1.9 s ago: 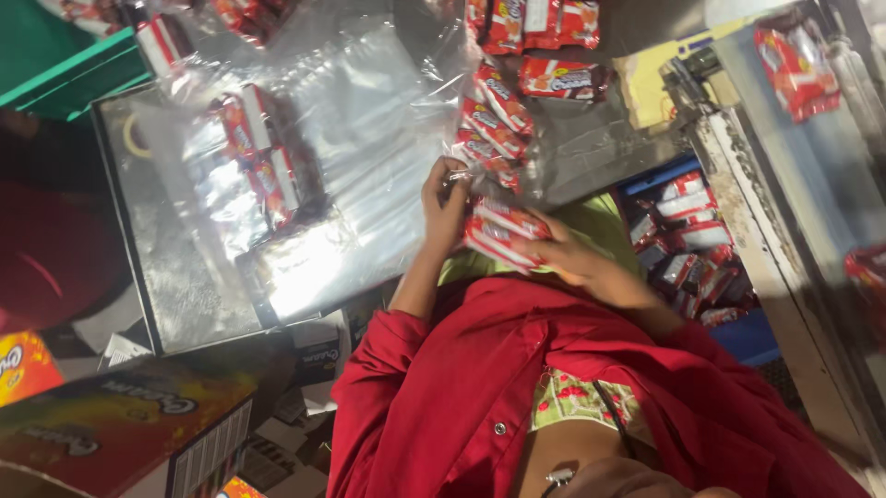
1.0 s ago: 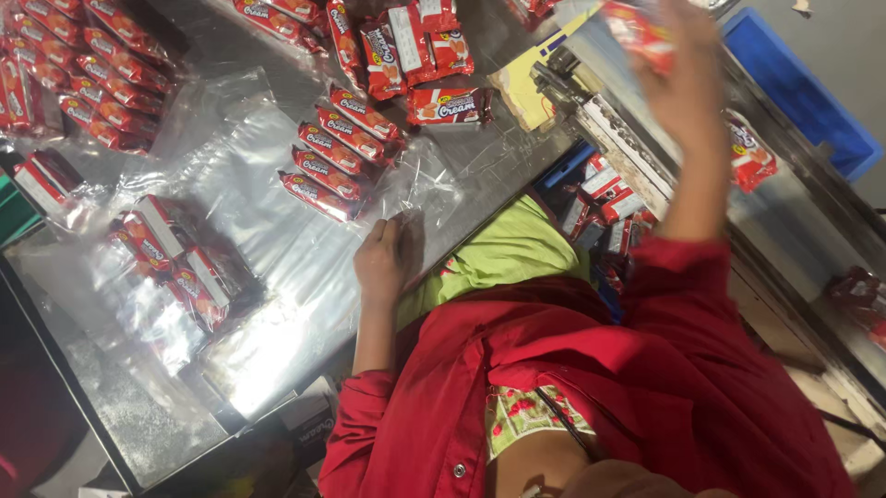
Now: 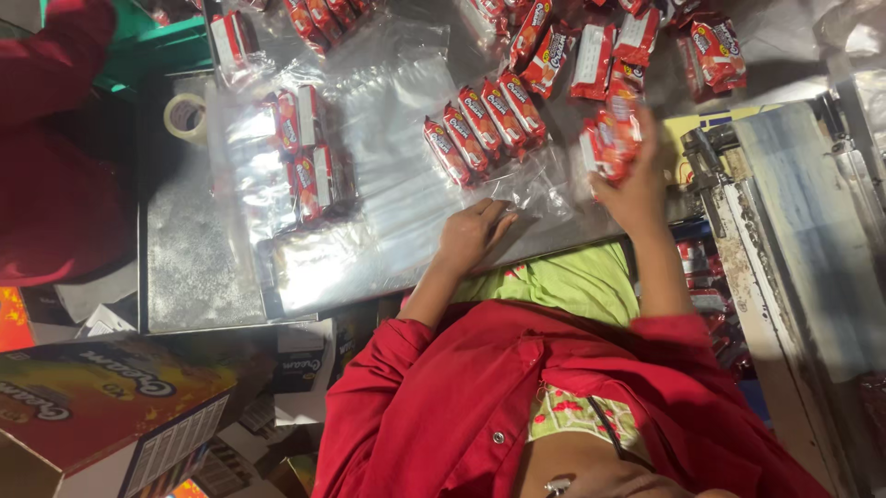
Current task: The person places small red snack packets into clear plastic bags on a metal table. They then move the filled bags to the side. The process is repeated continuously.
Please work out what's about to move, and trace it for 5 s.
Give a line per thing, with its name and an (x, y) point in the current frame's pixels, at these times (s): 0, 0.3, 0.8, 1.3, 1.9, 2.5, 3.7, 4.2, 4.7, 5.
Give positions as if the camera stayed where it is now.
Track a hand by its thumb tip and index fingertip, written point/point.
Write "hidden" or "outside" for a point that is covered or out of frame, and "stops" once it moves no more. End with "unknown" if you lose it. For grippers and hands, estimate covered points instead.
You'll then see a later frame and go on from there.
clear plastic bag: (498, 149) (492, 126) (502, 140) (510, 140) (505, 138) (499, 132) outside stops
clear plastic bag: hidden hidden hidden hidden hidden hidden (487, 139) (508, 144) (489, 156) (473, 163)
bunch of red snack packets: (455, 145) (455, 145) (459, 142) (465, 135) (465, 135) (452, 123) hidden hidden outside outside
bunch of red snack packets: (612, 138) (564, 263) (530, 164) (538, 167) (538, 167) (533, 151) hidden hidden outside outside
bunch of red snack packets: hidden hidden hidden (632, 44) (608, 200) (505, 189) hidden hidden outside outside
bunch of red snack packets: hidden hidden hidden hidden hidden (544, 39) (557, 43) (597, 90) (656, 37) (583, 106)
left hand: (511, 217)/(507, 205) (483, 178)/(486, 172) (542, 231)/(521, 212) (529, 229)/(507, 213) (516, 221)/(505, 212) (504, 221)/(503, 213) (475, 228)/(463, 200) (498, 255)/(510, 233) (491, 235)/(495, 222) (492, 212)/(476, 214)
right hand: (597, 178)/(641, 121) (607, 287)/(583, 238) (526, 190)/(563, 166) (608, 83)/(653, 31) (628, 204)/(604, 177) (516, 220)/(530, 189) (563, 72)/(575, 17) (586, 120)/(602, 73) (628, 74)/(680, 5) (567, 155)/(609, 96)

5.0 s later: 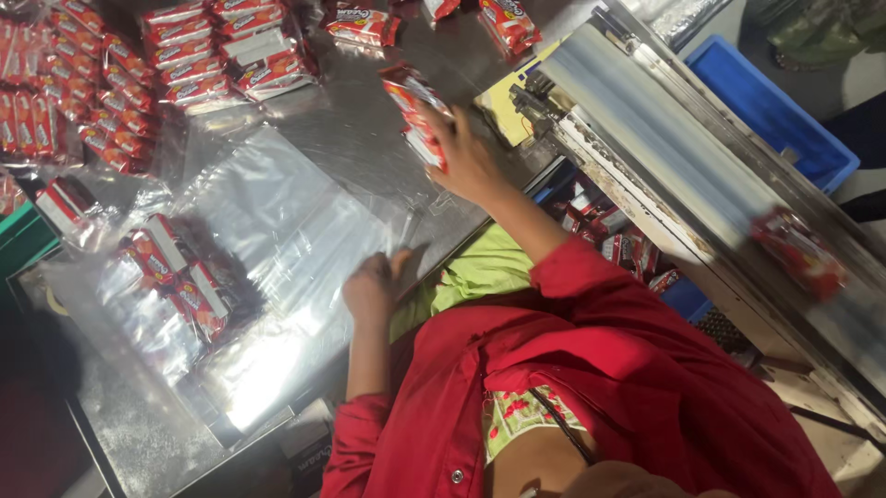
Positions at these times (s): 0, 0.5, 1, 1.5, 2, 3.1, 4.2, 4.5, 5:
clear plastic bag: (353, 221) (354, 224) (356, 225) (374, 217) (383, 196) (394, 188) (362, 189) (390, 185) (378, 189)
bunch of red snack packets: (419, 118) (409, 230) (368, 220) (375, 211) (380, 198) (380, 198) (358, 161) (373, 146) (375, 168)
bunch of red snack packets: hidden hidden hidden hidden hidden (672, 75) (359, 225) (349, 205) (339, 207)
left hand: (396, 254)/(384, 263) (402, 250)/(398, 235) (389, 267)/(380, 246) (392, 259)/(401, 265) (407, 254)/(395, 247) (417, 260)/(407, 246) (417, 262)/(410, 251) (457, 263)/(474, 247) (401, 238)/(396, 232)
right hand: (432, 167)/(431, 103) (431, 270)/(415, 231) (409, 260)/(395, 227) (413, 251)/(399, 207) (470, 248)/(466, 224) (658, 118)/(687, 62) (400, 232)/(397, 198) (407, 257)/(401, 224) (583, 124)/(605, 71)

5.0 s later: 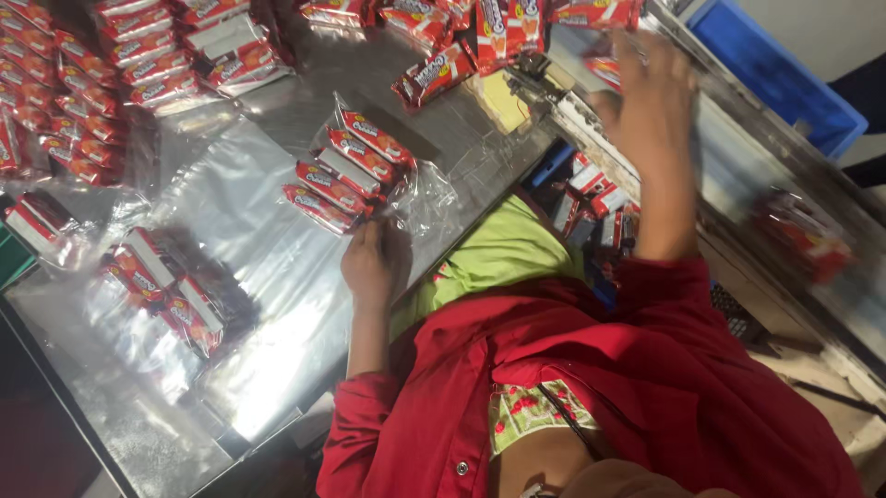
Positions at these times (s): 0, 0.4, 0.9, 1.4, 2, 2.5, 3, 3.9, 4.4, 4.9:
clear plastic bag: (367, 180) (373, 188) (375, 183) (357, 175) (361, 165) (367, 164) (363, 163) (312, 161) hidden hidden
bunch of red snack packets: (363, 156) (363, 156) (363, 156) (363, 156) (340, 138) (340, 132) (340, 132) (271, 131) hidden hidden
bunch of red snack packets: (327, 198) (327, 198) (327, 198) (327, 198) (326, 189) (312, 183) (312, 183) (263, 179) hidden hidden
bunch of red snack packets: (609, 66) (584, 38) (553, 3) (429, 210) (401, 175) (404, 182) (404, 182) (356, 153) hidden hidden
bunch of red snack packets: hidden hidden hidden hidden hidden (698, 138) (640, 83) (344, 206) hidden hidden
left hand: (393, 229)/(387, 224) (396, 232)/(388, 230) (396, 228)/(390, 232) (395, 227)/(399, 226) (437, 234)/(429, 221) (417, 228)/(389, 220) (413, 231)/(392, 224) (359, 291)/(345, 273) (375, 294)/(372, 280) (346, 276)/(341, 266)

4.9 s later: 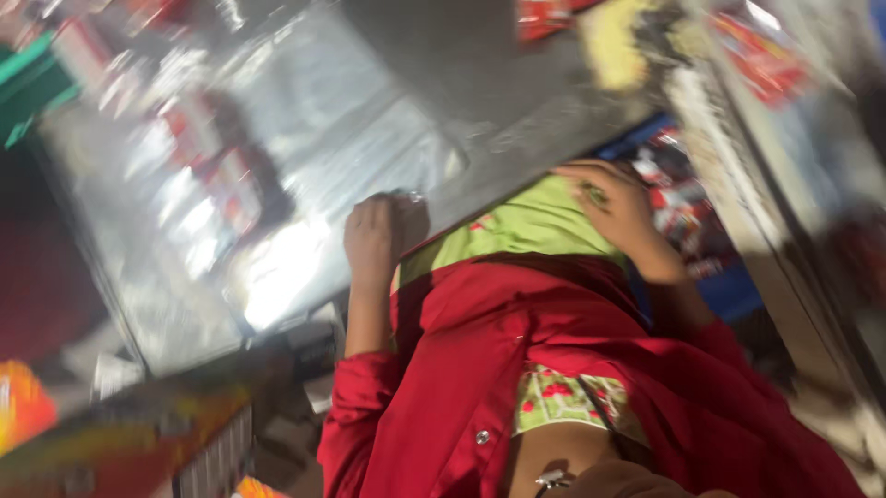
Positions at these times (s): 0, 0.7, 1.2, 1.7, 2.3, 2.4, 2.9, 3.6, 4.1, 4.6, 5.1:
clear plastic bag: (388, 159) (382, 145) (407, 137) (409, 137) (382, 136) (376, 138) (420, 127) stops
bunch of red snack packets: hidden (810, 92) (847, 104) (743, 38) (430, 181) (412, 183) (430, 143) (429, 141) (429, 141) (429, 141) (427, 133)
bunch of red snack packets: hidden hidden hidden hidden hidden hidden outside outside outside (493, 54) (449, 219)
left hand: (390, 212)/(388, 202) (408, 203)/(403, 202) (433, 189)/(433, 179) (436, 190)/(433, 177) (381, 164)/(384, 159) (373, 157)/(379, 155) (394, 209)/(399, 206) (446, 209)/(421, 204) (442, 206)/(434, 198) (439, 209)/(428, 199) (413, 207)/(414, 206)
right hand: (572, 186)/(560, 168) (757, 137)/(813, 75) (783, 158)/(876, 80) (701, 84)/(797, 6) (451, 221)/(423, 192) (453, 213)/(419, 194) (434, 173)/(443, 143) (506, 148)/(503, 126) outside (500, 104)/(501, 30) (451, 208)/(433, 194)

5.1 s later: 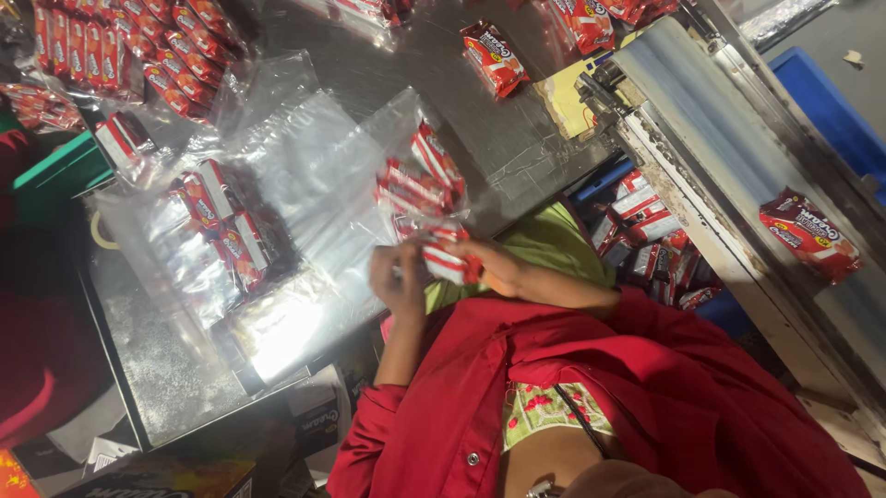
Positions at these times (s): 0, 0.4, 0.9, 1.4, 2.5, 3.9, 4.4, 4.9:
clear plastic bag: (415, 173) (419, 169) (402, 155) (397, 151) (400, 153) (397, 167) (392, 184) (406, 164)
bunch of red snack packets: (419, 177) (408, 139) (383, 129) (383, 129) (383, 129) (383, 129) (383, 129) (378, 134)
bunch of red snack packets: (446, 255) (389, 188) (360, 181) stops
red snack packet: (493, 58) (493, 58) (491, 38) outside hidden hidden hidden hidden
bunch of red snack packets: hidden hidden hidden hidden outside (429, 185) (446, 207) (440, 170)
left hand: (411, 244)/(412, 244) (475, 253)/(469, 237) (433, 214)/(427, 202) (429, 214)/(421, 201) (427, 212)/(422, 200) (449, 227)/(448, 214) (414, 216)/(419, 206) (465, 222)/(454, 211)
right hand: (447, 245)/(430, 233) (429, 228)/(441, 178) (492, 61)/outside outside (535, 18)/outside (446, 226)/(453, 155) (450, 220)/(451, 198) (444, 187)/(440, 173)

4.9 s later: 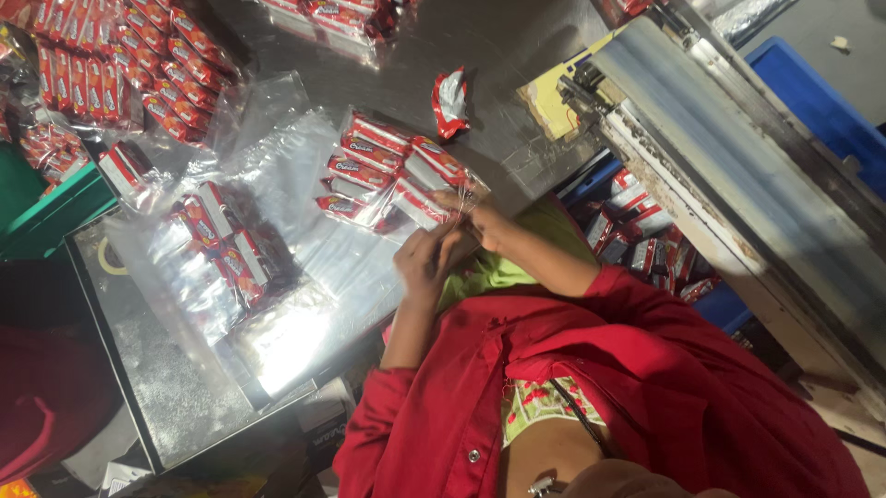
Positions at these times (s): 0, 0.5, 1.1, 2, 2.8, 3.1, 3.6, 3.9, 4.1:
clear plastic bag: (397, 180) (393, 179) (415, 170) (379, 174) (317, 131) (318, 96) (321, 26) stops
clear plastic bag: hidden hidden hidden hidden hidden (336, 204) (395, 178) (394, 197) (392, 193)
bunch of red snack packets: (368, 152) (374, 148) (374, 148) (370, 146) (303, 102) (299, 78) (289, 28) outside outside
bunch of red snack packets: (350, 202) (347, 195) (347, 195) (349, 193) (290, 139) (290, 115) (289, 69) (288, 31) (288, 31)
bunch of red snack packets: (433, 183) (433, 197) (433, 197) (427, 187) (365, 120) (362, 92) (356, 37) outside outside
bunch of red snack packets: hidden hidden (746, 145) (460, 253) (361, 171) (361, 139) (360, 76) (359, 28) (359, 28)
bunch of red snack packets: hidden hidden hidden hidden hidden hidden (799, 224) (685, 74) (701, 77)
left hand: (458, 233)/(446, 223) (445, 249)/(413, 246) (451, 241)/(420, 239) (399, 226)/(403, 232) (387, 263)/(369, 249) (379, 262)/(362, 247) (404, 231)/(401, 221) (412, 239)/(414, 226) (410, 241)/(408, 239)
right hand: (437, 199)/(434, 185) (493, 269)/(482, 241) (703, 155)/(758, 98) (486, 256)/(474, 231) (379, 187)/(359, 158) (385, 49)/(390, 26) (515, 206)/(507, 182) (666, 111)/(689, 64) (689, 113)/(720, 62)

